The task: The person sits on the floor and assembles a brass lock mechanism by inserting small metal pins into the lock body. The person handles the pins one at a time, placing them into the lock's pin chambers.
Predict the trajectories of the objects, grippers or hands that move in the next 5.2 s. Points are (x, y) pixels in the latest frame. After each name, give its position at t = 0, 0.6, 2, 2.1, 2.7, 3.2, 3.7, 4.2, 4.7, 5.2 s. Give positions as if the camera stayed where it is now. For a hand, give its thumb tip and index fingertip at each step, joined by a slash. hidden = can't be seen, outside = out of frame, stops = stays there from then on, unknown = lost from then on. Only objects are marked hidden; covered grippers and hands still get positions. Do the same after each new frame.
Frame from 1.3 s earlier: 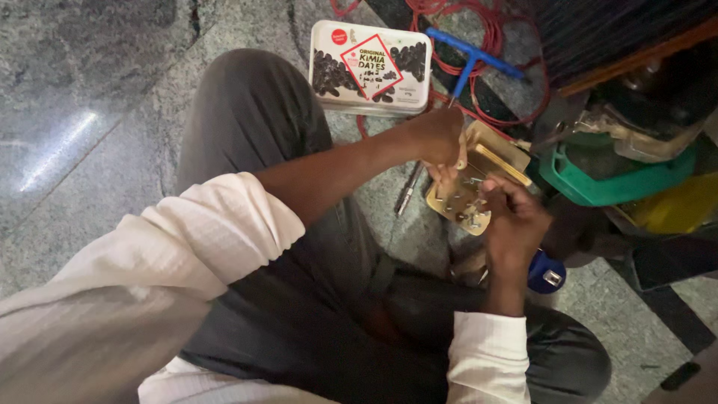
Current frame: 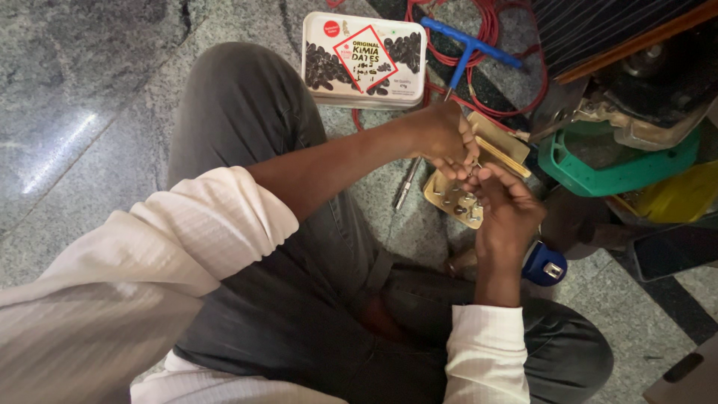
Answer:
left hand: (469, 160)/(470, 160) (464, 162)/(470, 160) (441, 166)/(439, 147) (440, 166)/(437, 153) (437, 160)/(439, 149) (441, 159)/(439, 150) (438, 164)/(438, 153) (440, 164)/(437, 154) (445, 168)/(436, 154) (447, 167)/(435, 155)
right hand: (485, 170)/(486, 161) (478, 170)/(481, 161) (462, 181)/(456, 170) (463, 184)/(453, 170) (449, 179)/(449, 170) (449, 175)/(450, 172) (447, 175)/(454, 177) stops

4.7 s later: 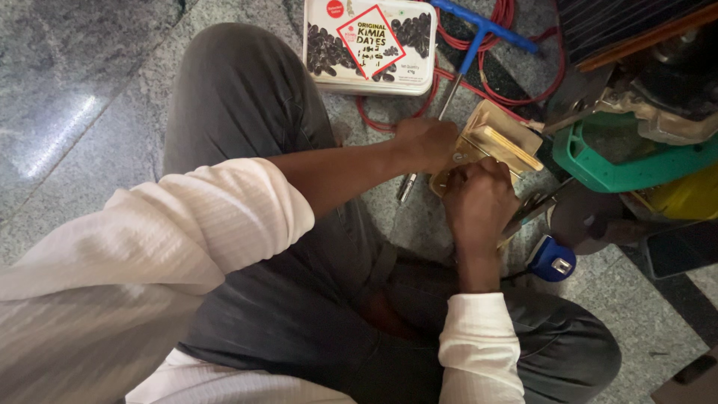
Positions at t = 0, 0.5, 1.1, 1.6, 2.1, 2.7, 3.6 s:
left hand: (451, 162)/(442, 148) (454, 162)/(442, 148) (435, 162)/(429, 164) (449, 166)/(442, 159) (446, 164)/(438, 158) (494, 159)/(493, 163) (503, 171)/(505, 159)
right hand: (456, 173)/(462, 172) (457, 173)/(466, 174) (471, 197)/(476, 189) (453, 198)/(457, 197) (456, 200)/(451, 190) (517, 203)/(515, 194) (502, 196)/(515, 185)

